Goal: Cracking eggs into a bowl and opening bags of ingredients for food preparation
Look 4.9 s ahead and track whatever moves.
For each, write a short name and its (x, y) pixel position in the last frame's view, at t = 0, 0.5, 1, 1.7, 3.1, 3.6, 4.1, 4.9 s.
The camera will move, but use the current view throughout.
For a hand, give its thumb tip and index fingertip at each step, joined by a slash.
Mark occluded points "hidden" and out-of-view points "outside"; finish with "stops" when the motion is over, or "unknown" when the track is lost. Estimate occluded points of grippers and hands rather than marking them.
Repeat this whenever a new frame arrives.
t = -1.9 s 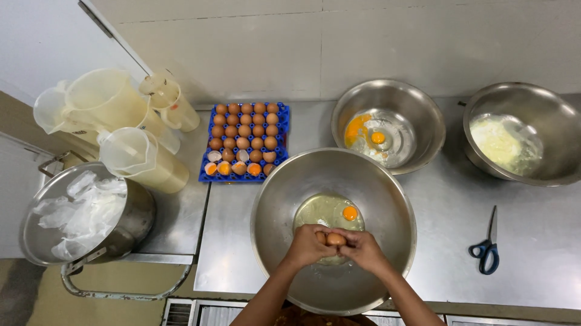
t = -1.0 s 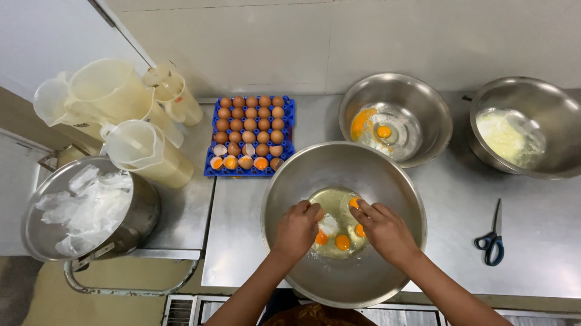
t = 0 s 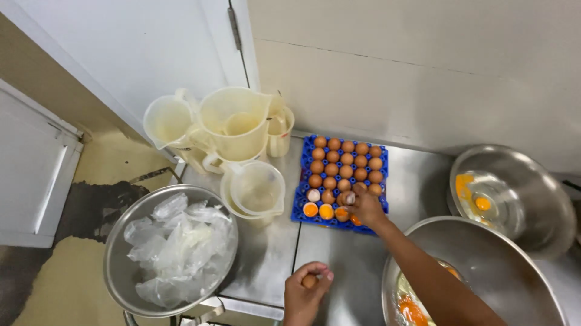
brown egg: (310, 281) (285, 295) (277, 300) (359, 304) outside (427, 315) (435, 305) (346, 288)
brown egg: (360, 198) (359, 192) (358, 187) (428, 275) outside (441, 316) (480, 296) (369, 203)
left hand: (330, 274)/(326, 269) (304, 287)/(302, 283) (298, 291)/(294, 288) (363, 307)/(360, 288) outside outside/(441, 313) (443, 317)/(435, 297) (366, 287)/(353, 274)
right hand: (343, 208)/(352, 196) (352, 201)/(361, 193) (348, 199)/(362, 198) (441, 282)/(416, 262) outside/(457, 320) outside/(433, 302) (475, 312)/(473, 305) (368, 213)/(374, 200)

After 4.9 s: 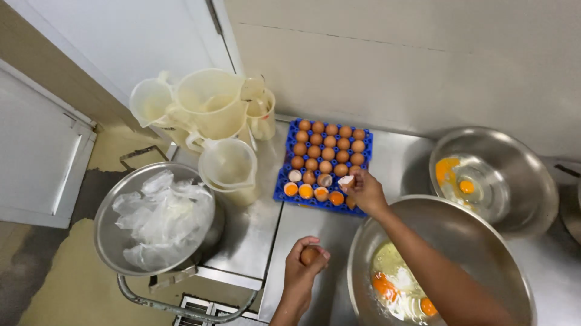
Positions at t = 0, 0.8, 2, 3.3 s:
brown egg: (310, 255) hidden (442, 313) (398, 291)
brown egg: (355, 170) (361, 170) (480, 322) (420, 303)
right hand: (344, 191)/(351, 179) (359, 158)/(366, 165) outside/(480, 311) (432, 312)/(419, 294)

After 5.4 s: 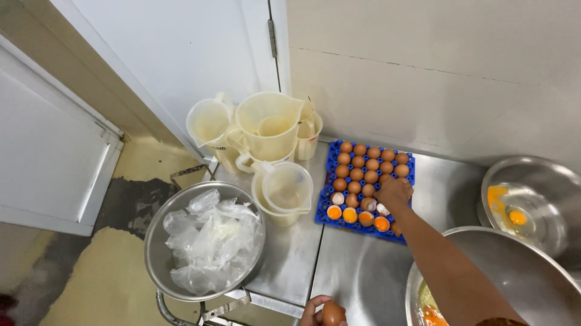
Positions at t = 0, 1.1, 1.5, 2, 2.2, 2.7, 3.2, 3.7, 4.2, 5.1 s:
brown egg: (332, 313) outside outside outside outside outside outside (455, 325) outside (417, 309)
brown egg: hidden hidden (391, 183) (493, 309) outside outside outside outside outside (462, 274)
right hand: (375, 193)/(387, 187) (379, 189)/(387, 181) (393, 175)/(411, 182) (482, 308)/(471, 285) outside outside outside/(526, 310) outside/(460, 317) outside (455, 273)/(448, 254)

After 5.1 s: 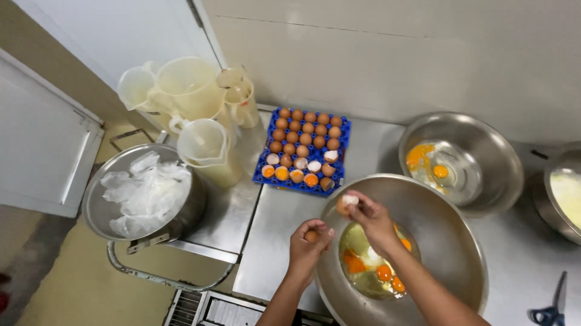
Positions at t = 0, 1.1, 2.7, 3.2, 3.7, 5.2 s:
brown egg: (311, 236) (426, 309) hidden hidden hidden (388, 269)
brown egg: (347, 204) (317, 156) stops
left hand: (332, 230)/(325, 225) (356, 303)/(351, 297) unknown
right hand: (350, 207)/(348, 193) (421, 321)/(419, 300) unknown

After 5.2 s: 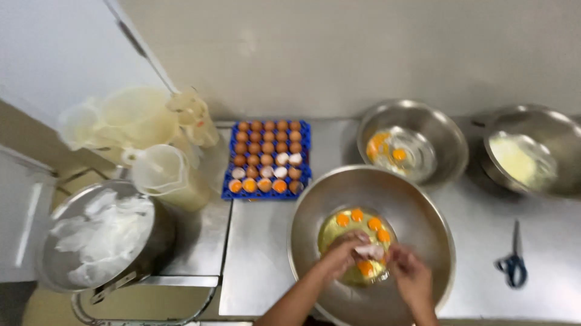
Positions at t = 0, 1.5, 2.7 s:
brown egg: (368, 251) (337, 247) hidden
left hand: (363, 239)/(365, 233) (346, 237)/(345, 237) (281, 313)/(290, 298)
right hand: (391, 256)/(391, 245) (348, 264)/(353, 246) (388, 277)/(398, 261)

